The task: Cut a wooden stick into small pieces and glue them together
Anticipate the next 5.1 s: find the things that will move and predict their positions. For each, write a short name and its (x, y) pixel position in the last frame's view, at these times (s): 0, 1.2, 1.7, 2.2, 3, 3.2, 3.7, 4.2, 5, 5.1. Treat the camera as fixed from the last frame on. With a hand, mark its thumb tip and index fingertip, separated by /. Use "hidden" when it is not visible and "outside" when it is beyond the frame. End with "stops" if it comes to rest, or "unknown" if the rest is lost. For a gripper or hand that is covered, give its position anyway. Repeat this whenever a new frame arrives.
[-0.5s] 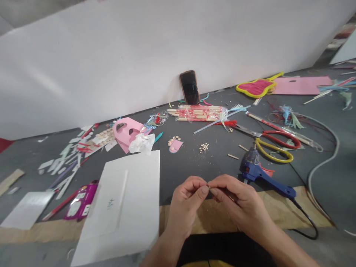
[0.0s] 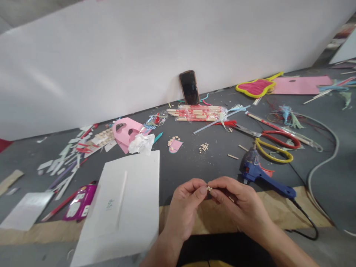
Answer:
blue hot glue gun: (258, 173) (258, 173) (258, 173) (258, 173) (259, 172) (257, 170) (272, 188) (262, 193) stops
small cut wooden piece: hidden hidden hidden hidden (201, 160) (205, 169) (206, 176) (209, 176) (212, 178) (212, 178)
left hand: (207, 186)/(209, 192) (191, 184)/(192, 178) (184, 180)/(187, 173) (201, 152)/(201, 151) (202, 159)/(201, 161) (205, 168)/(204, 169) (206, 173)/(205, 177) (210, 173)/(209, 177) (212, 175)/(212, 180) (212, 175)/(212, 180)
right hand: (212, 189)/(206, 189) (212, 184)/(206, 186) (233, 193)/(221, 186) unknown

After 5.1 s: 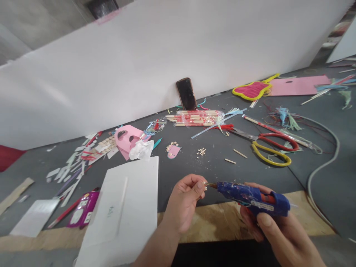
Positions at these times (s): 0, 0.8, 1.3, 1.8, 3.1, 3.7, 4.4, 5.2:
blue hot glue gun: (255, 200) (255, 200) (253, 202) (259, 170) (253, 174) stops
cluster of glued wooden pieces: (205, 188) (205, 188) (205, 188) (205, 188) (201, 198) (204, 199) (206, 199) (206, 197)
small cut wooden piece: (205, 184) (206, 183) (204, 184) (190, 183) (196, 192) (202, 197) (204, 197) hidden
left hand: (205, 181)/(205, 185) (206, 181)/(206, 186) (205, 180)/(205, 184) (188, 181)/(189, 186) (195, 189)/(197, 196) (203, 193)/(203, 201) stops
right hand: (258, 206)/(247, 189) (257, 206)/(247, 190) (256, 208)/(246, 191) (257, 176)/(257, 157) (204, 199)/(202, 198) (208, 201)/(205, 201) (210, 201)/(202, 198) (212, 199)/(205, 198)

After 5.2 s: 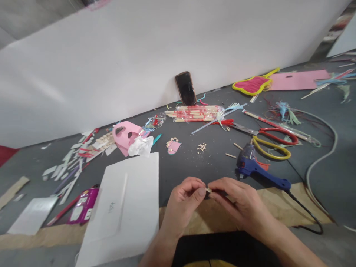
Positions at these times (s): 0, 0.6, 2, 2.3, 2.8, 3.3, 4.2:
blue hot glue gun: (254, 168) (254, 168) (254, 168) (254, 168) (254, 168) (255, 168) (277, 160)
cluster of glued wooden pieces: (209, 191) (207, 191) (195, 179) stops
small cut wooden piece: hidden hidden hidden hidden hidden (193, 149) (174, 181)
left hand: (204, 186)/(206, 195) (202, 188)/(204, 194) (178, 165)/(180, 162) (192, 154)/(194, 154) (195, 149)/(197, 150) (192, 149)/(193, 152) (171, 177)/(173, 181)
right hand: (214, 192)/(208, 191) (216, 193)/(208, 185) (267, 183)/(267, 168) (261, 178)/(261, 164) (263, 180)/(261, 164) (263, 177)/(264, 162) (268, 172)/(265, 169)

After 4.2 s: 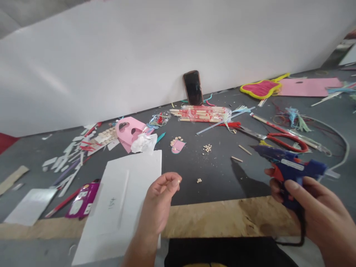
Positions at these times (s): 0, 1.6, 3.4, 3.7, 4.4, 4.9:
blue hot glue gun: (289, 168) hidden hidden hidden (248, 208) (256, 166)
small cut wooden piece: (180, 182) (192, 184) (197, 190) (197, 190) (197, 190) (194, 187)
left hand: (177, 178)/(178, 182) (191, 180)/(193, 184) (194, 187)/(198, 188) (193, 187)/(196, 188) (193, 187)/(196, 190) (192, 183)/(193, 187)

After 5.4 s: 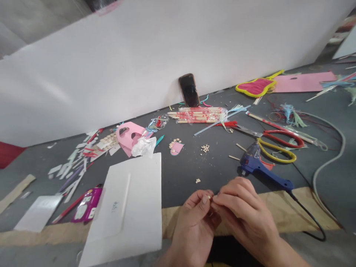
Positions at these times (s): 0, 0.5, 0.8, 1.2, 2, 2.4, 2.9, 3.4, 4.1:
cluster of glued wooden pieces: (198, 181) (198, 181) (198, 181) (198, 181) (198, 181) (209, 190) stops
small cut wooden piece: (211, 198) (212, 199) (213, 198) (227, 190) (220, 191) (212, 191) (212, 192) hidden hidden
left hand: (208, 196)/(208, 202) (210, 198)/(209, 202) (214, 198)/(215, 207) (195, 191)/(198, 183) (194, 181)/(200, 180) (204, 191)/(209, 189) stops
right hand: (219, 200)/(214, 202) (219, 201)/(214, 201) (220, 201)/(215, 202) (232, 191)/(230, 193) (225, 192)/(224, 196) (217, 191)/(214, 195) stops

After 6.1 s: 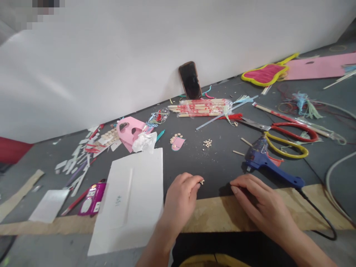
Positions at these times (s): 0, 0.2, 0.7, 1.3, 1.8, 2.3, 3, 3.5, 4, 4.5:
small cut wooden piece: hidden hidden hidden hidden hidden (191, 141) (199, 145) (141, 132) (160, 175) (169, 181)
left hand: (196, 183)/(203, 180) (196, 184)/(205, 180) (189, 181)/(200, 179) (198, 152)/(203, 148) (204, 150)/(203, 152) (189, 142)/(191, 143) (196, 146)/(199, 148) (138, 134)/(141, 132) (155, 175)/(157, 175) (164, 183)/(167, 183)
right hand: (235, 187)/(230, 186) (235, 188)/(230, 186) (238, 188)/(235, 186) (304, 190)/(297, 179) (303, 191)/(299, 181) (307, 190)/(302, 181) (214, 161)/(202, 159) (218, 161)/(202, 160) (232, 178)/(215, 171) (228, 197)/(231, 203)

